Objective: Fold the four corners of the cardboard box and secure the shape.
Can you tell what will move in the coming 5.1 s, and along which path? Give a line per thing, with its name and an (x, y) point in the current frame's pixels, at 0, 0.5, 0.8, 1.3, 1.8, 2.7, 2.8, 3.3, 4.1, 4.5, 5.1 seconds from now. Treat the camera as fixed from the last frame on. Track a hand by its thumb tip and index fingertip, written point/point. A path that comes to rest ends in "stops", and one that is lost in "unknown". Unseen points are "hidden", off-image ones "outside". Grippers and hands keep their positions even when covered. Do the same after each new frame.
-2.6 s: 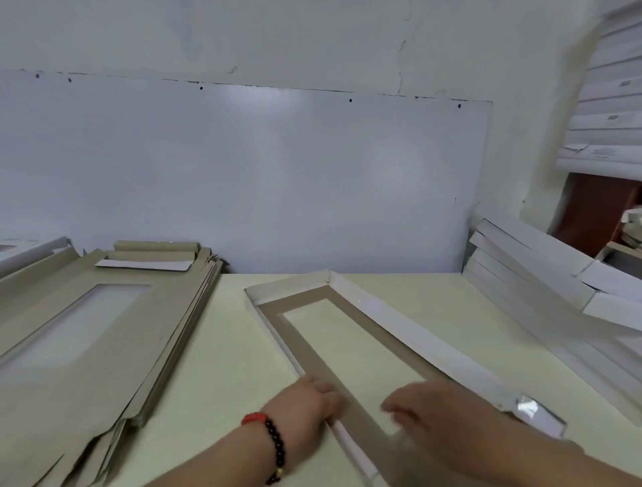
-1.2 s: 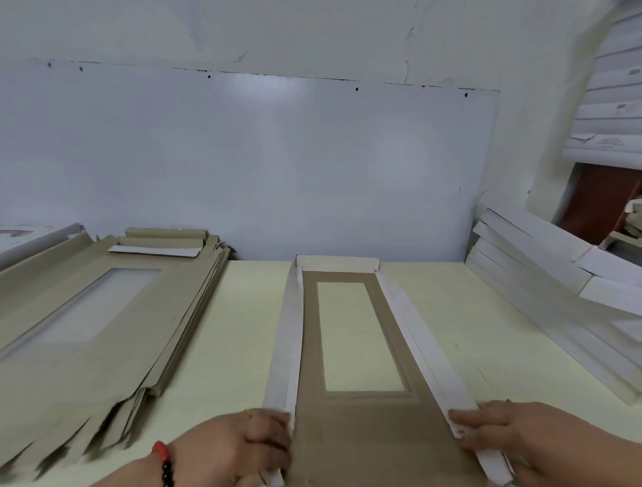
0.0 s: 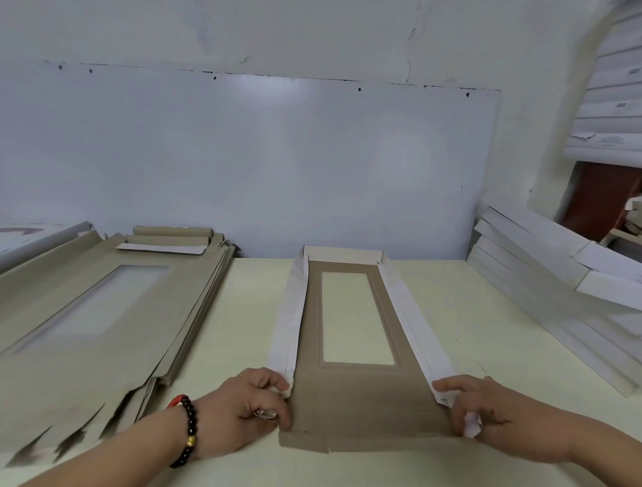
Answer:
left hand: (278, 417)/(291, 427) (307, 421)/(294, 400) (311, 418)/(299, 392) (312, 419)/(300, 392) (314, 420)/(301, 394) (331, 411)/(302, 371) (329, 407)/(298, 368) (292, 390)/(291, 394) (302, 379)/(297, 390) (272, 421)/(311, 375) (306, 377)/(304, 382)
right hand: (460, 424)/(462, 442) (465, 431)/(464, 447) (467, 423)/(458, 439) (478, 439)/(450, 440) (466, 459)/(441, 438) (423, 409)/(438, 406) (434, 407)/(435, 407) (433, 401)/(448, 405) (449, 408)/(444, 408) (479, 444)/(427, 404) (445, 390)/(449, 387)

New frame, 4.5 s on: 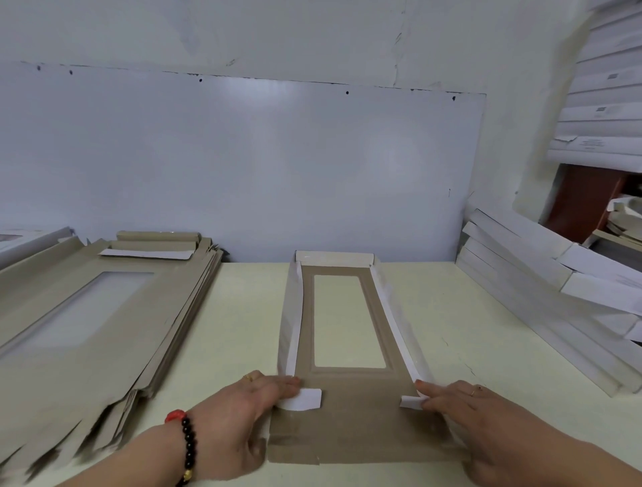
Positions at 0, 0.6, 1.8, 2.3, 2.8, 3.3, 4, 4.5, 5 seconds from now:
left hand: (258, 433)/(299, 383) (293, 386)/(291, 391) (308, 411)/(289, 421) (330, 395)/(339, 387) (303, 455)/(297, 435) (279, 444)/(276, 422) (310, 388)/(335, 381) (316, 392)/(337, 386) (317, 394)/(340, 385)
right hand: (468, 450)/(416, 410) (433, 395)/(438, 392) (413, 403)/(413, 403) (364, 456)/(372, 434) (405, 431)/(410, 418) (435, 431)/(443, 421) (366, 456)/(377, 440) (366, 458)/(371, 448) (344, 433)/(344, 418)

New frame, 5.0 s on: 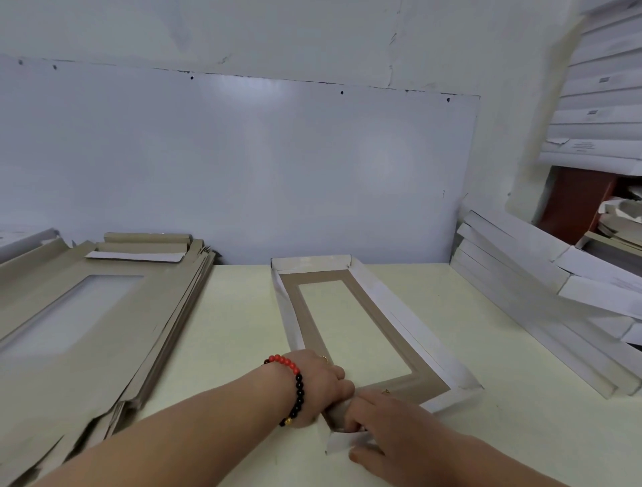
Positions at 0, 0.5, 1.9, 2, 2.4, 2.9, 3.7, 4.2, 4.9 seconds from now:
left hand: (313, 402)/(337, 391) (316, 415)/(316, 416) (333, 427)/(324, 442) (335, 435)/(325, 441) (325, 450)/(322, 449) (354, 451)/(335, 431) (363, 452)/(341, 417) (365, 442)/(349, 428) (375, 444)/(341, 436)
right hand: (342, 443)/(342, 427) (345, 462)/(358, 442) (344, 436)/(322, 427) (345, 438)/(330, 432) (343, 442)/(325, 430) (367, 445)/(362, 435) (415, 439)/(411, 420) (419, 438)/(430, 428) (376, 442)/(380, 418)

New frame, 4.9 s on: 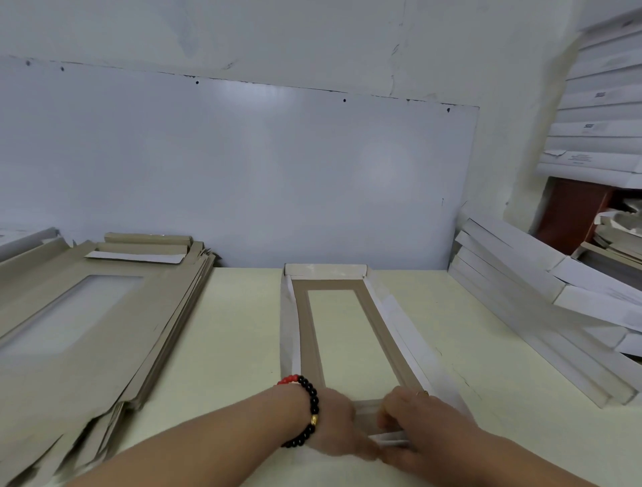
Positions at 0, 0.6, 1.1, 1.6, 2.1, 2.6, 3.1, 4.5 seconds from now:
white and brown windowed cardboard box: (352, 346) (350, 347) (347, 349) (346, 348) (347, 344) (368, 350) (401, 366) (352, 349)
right hand: (373, 447)/(378, 422) (371, 449)/(382, 428) (368, 451)/(359, 381) (360, 452)/(375, 438) (412, 473)/(427, 458) (323, 470)/(323, 442) (347, 440)/(357, 426) outside/(367, 470)

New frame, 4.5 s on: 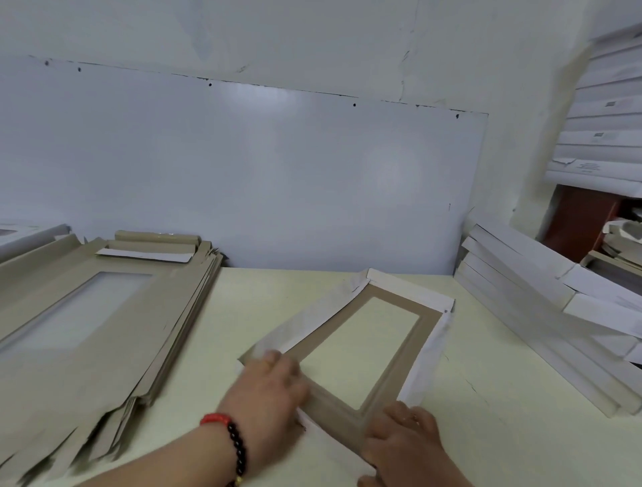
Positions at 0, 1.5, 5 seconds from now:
left hand: (294, 446)/(300, 416) (293, 357)/(297, 340) unknown
right hand: outside/(375, 472) (421, 354)/(416, 344) unknown

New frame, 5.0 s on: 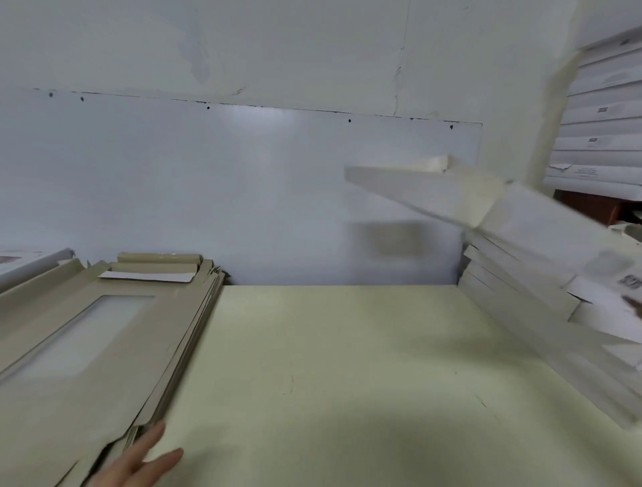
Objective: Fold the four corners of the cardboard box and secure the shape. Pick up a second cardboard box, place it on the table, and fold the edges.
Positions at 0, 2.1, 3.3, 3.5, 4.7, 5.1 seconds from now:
flat brown windowed cardboard box blank: (78, 339) (76, 339) (86, 334) (87, 307) (336, 361) (352, 366)

